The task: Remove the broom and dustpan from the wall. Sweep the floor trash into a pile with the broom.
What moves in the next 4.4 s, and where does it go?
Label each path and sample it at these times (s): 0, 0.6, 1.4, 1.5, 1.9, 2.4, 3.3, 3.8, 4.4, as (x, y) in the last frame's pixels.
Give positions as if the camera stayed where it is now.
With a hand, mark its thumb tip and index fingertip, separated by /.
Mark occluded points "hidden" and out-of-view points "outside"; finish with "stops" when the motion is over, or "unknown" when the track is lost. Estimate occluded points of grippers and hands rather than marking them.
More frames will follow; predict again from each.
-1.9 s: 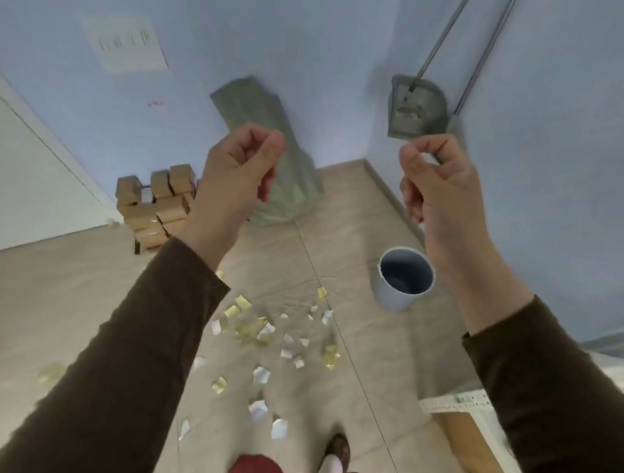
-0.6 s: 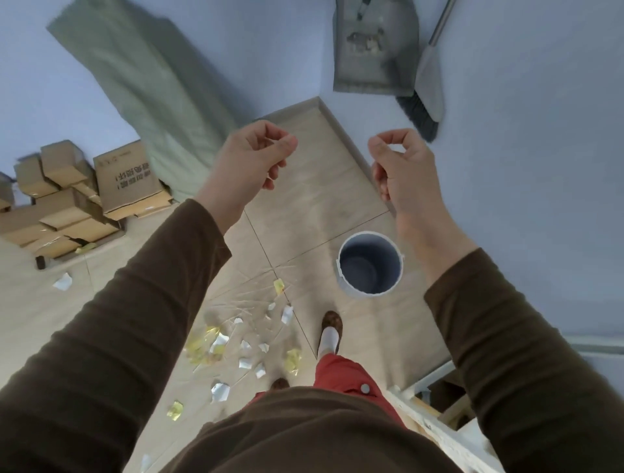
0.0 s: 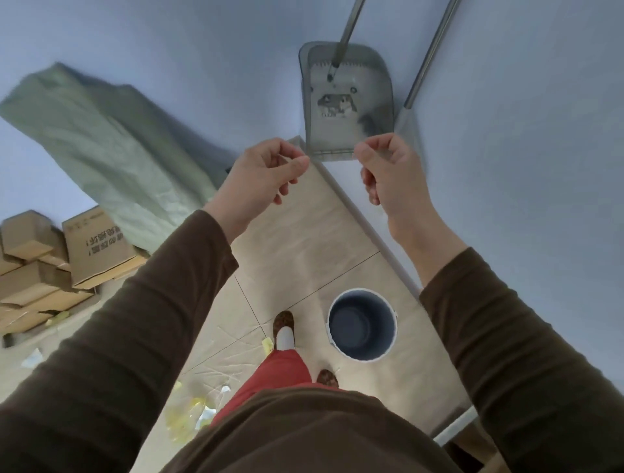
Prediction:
grey long-handled dustpan: (346, 98) (346, 98) (346, 98) (346, 98) (349, 80) (344, 99) (263, 312) (192, 444) outside
grey broom with metal handle: (413, 96) (413, 96) (413, 96) (413, 96) outside outside (324, 215) (292, 301) (277, 373)
left hand: (307, 159)/(303, 163) outside outside outside outside outside (184, 242)/(189, 267) outside outside
right hand: (359, 146)/(361, 150) outside outside outside outside outside (283, 233)/(290, 221) (231, 411)/(239, 411) outside

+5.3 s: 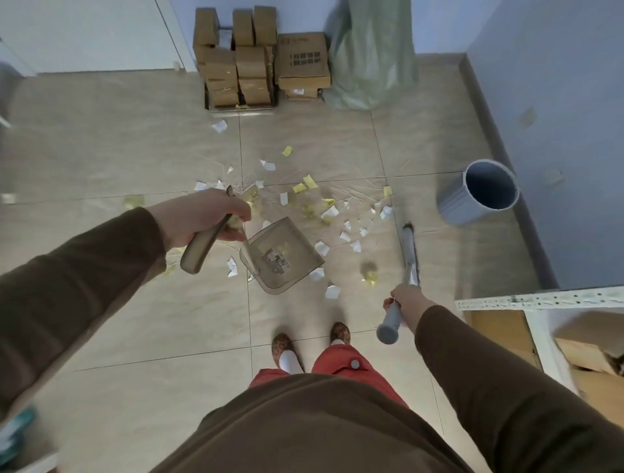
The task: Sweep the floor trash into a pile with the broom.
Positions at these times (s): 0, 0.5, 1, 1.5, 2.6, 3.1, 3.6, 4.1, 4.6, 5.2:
grey long-handled dustpan: (279, 256) (246, 286) (190, 330) (161, 345) (177, 332) stops
grey broom with metal handle: (409, 273) (337, 263) (288, 267) (211, 280) (36, 275) (32, 269) (146, 217) (24, 208) (55, 171) (190, 186)
pile of yellow and white paper scraps and sticks: (297, 210) (272, 208) (256, 213) (241, 220) (259, 202) (259, 202) (253, 197) (244, 180) (244, 180) (243, 186)
left hand: (251, 220)/(248, 220) (195, 274)/(192, 270) (58, 357)/(66, 355) outside (8, 328)/(22, 324) (31, 287)/(38, 288) (44, 259)/(53, 260) (24, 244)/(33, 241) (22, 199)/(28, 199) (86, 216)/(93, 214)
right hand: (395, 294)/(394, 292) (322, 288)/(323, 283) (249, 301)/(245, 300) (170, 330)/(162, 326) outside (8, 253)/(3, 253) (128, 217)/(119, 213) (9, 199)/(11, 194) (44, 150)/(44, 152) (174, 181)/(168, 185)

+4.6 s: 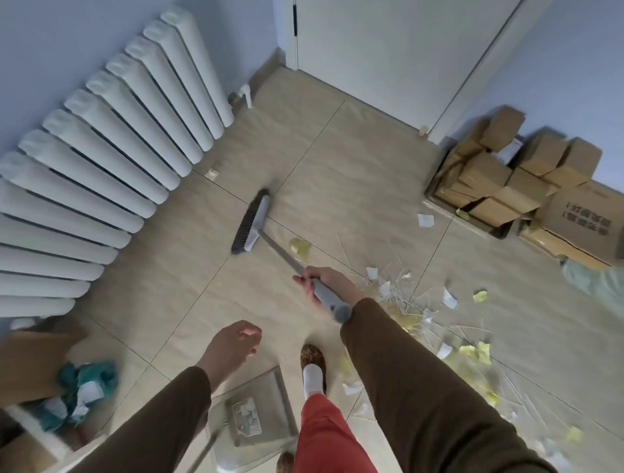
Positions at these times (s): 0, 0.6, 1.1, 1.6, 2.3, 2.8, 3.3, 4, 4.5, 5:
grey broom with metal handle: (283, 254) (436, 464) (486, 399) (527, 326) outside outside outside outside outside outside
pile of yellow and white paper scraps and sticks: (439, 332) (458, 412) (529, 454) (529, 454) (493, 470) (464, 392) (464, 392) (516, 454) outside outside
left hand: (256, 338)/(260, 338) (315, 452)/(321, 445) (398, 464)/(402, 460) (466, 432)/(473, 433) outside outside outside outside outside outside
right hand: (304, 276)/(302, 277) outside (493, 435)/(490, 435) (523, 344)/(511, 341) outside outside outside outside outside outside

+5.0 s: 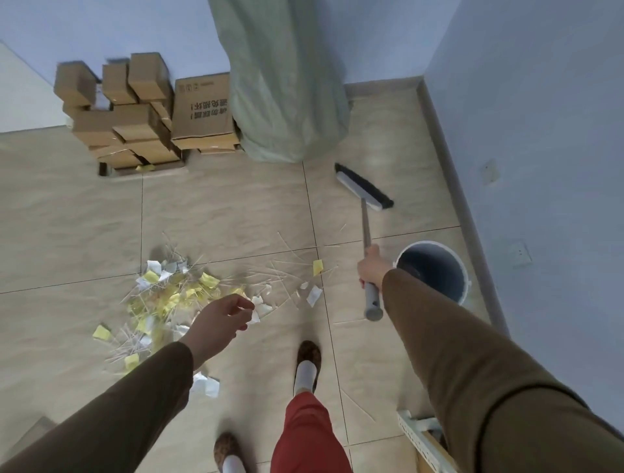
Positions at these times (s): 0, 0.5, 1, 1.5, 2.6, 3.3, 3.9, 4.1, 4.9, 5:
grey broom with metal handle: (367, 230) (266, 397) (324, 350) (237, 462) outside outside outside outside outside outside
pile of yellow and white paper scraps and sticks: (174, 304) (114, 376) (80, 431) (83, 426) (60, 426) (107, 383) (140, 365) stops
left hand: (247, 315)/(253, 313) (186, 418)/(194, 413) (157, 471)/(164, 464) (162, 461)/(168, 454) outside outside outside outside outside outside
right hand: (371, 263)/(373, 246) outside/(290, 442) (315, 390)/(325, 364) outside outside outside outside outside outside outside

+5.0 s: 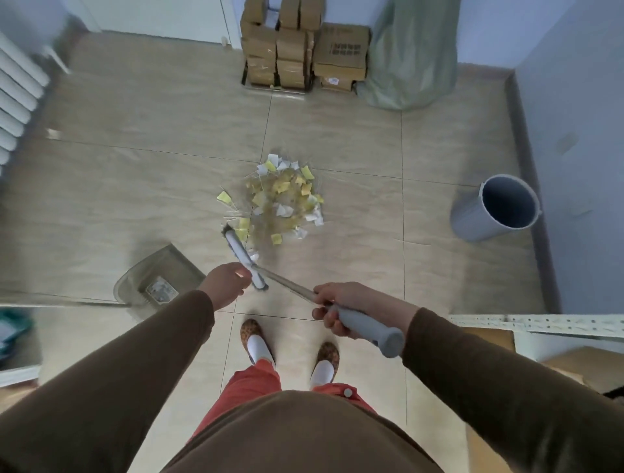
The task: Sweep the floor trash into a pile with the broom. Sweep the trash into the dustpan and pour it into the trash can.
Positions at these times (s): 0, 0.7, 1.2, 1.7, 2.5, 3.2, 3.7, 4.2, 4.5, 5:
grey long-handled dustpan: (158, 283) (158, 283) (158, 283) (158, 283) (153, 287) (199, 249) (246, 237) (258, 235) (267, 231) (276, 220)
grey broom with metal handle: (293, 287) (245, 214) (162, 196) (53, 198) outside (185, 169) (318, 168) (261, 194) (263, 192) (323, 129)
pile of yellow and white paper scraps and sticks: (280, 198) (271, 187) (282, 190) (282, 190) (282, 190) (282, 190) (282, 190) (252, 182) (238, 164) (262, 117)
left hand: (244, 280)/(250, 282) (181, 267)/(186, 267) (123, 231)/(128, 231) outside outside (41, 202)/(45, 210) (170, 156)/(165, 163) (200, 158)/(196, 154) (199, 168)/(192, 164) (250, 134)/(240, 145)
right hand: (319, 300)/(311, 298) (263, 218)/(264, 221) (173, 198)/(179, 208) (75, 215)/(70, 213) outside (195, 197)/(193, 197) (315, 187)/(321, 188) (272, 211)/(271, 207) (272, 205)/(271, 202) (326, 143)/(327, 142)

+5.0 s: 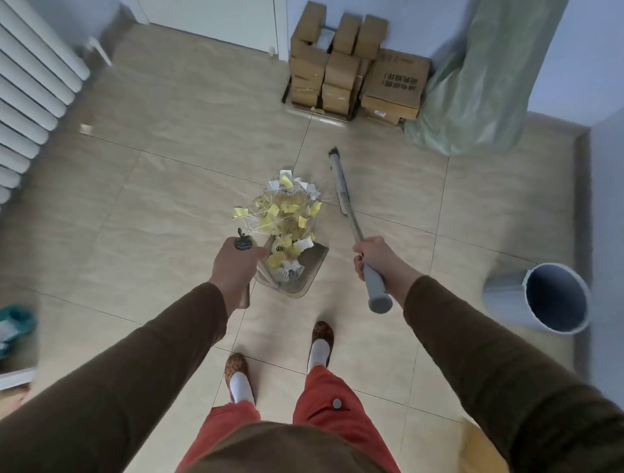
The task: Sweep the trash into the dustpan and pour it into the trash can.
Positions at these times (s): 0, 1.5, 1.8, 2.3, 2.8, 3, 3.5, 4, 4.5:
grey long-handled dustpan: (291, 265) (286, 265) (294, 255) (347, 229) (464, 225) (517, 229) (594, 258) (609, 267) (618, 252)
grey broom with metal handle: (356, 229) (364, 332) (388, 354) (427, 407) (476, 434) (498, 444) (528, 440) (524, 441) (527, 437)
pile of yellow and white paper scraps and sticks: (286, 222) (270, 314) (280, 323) (388, 343) outside outside outside outside (545, 300)
left hand: (267, 247)/(255, 248) (233, 305)/(226, 302) (235, 313)/(234, 306) (331, 312)/(325, 304) (538, 350)/(556, 328) (623, 369)/outside outside outside (605, 424)/outside
right hand: (356, 249)/(358, 245) (391, 380)/(384, 362) (400, 386)/(396, 378) (440, 408)/(443, 409) (477, 443)/(484, 446) (498, 449)/(499, 452) (526, 459)/(508, 441) (522, 464)/(504, 445) (526, 458)/(508, 443)

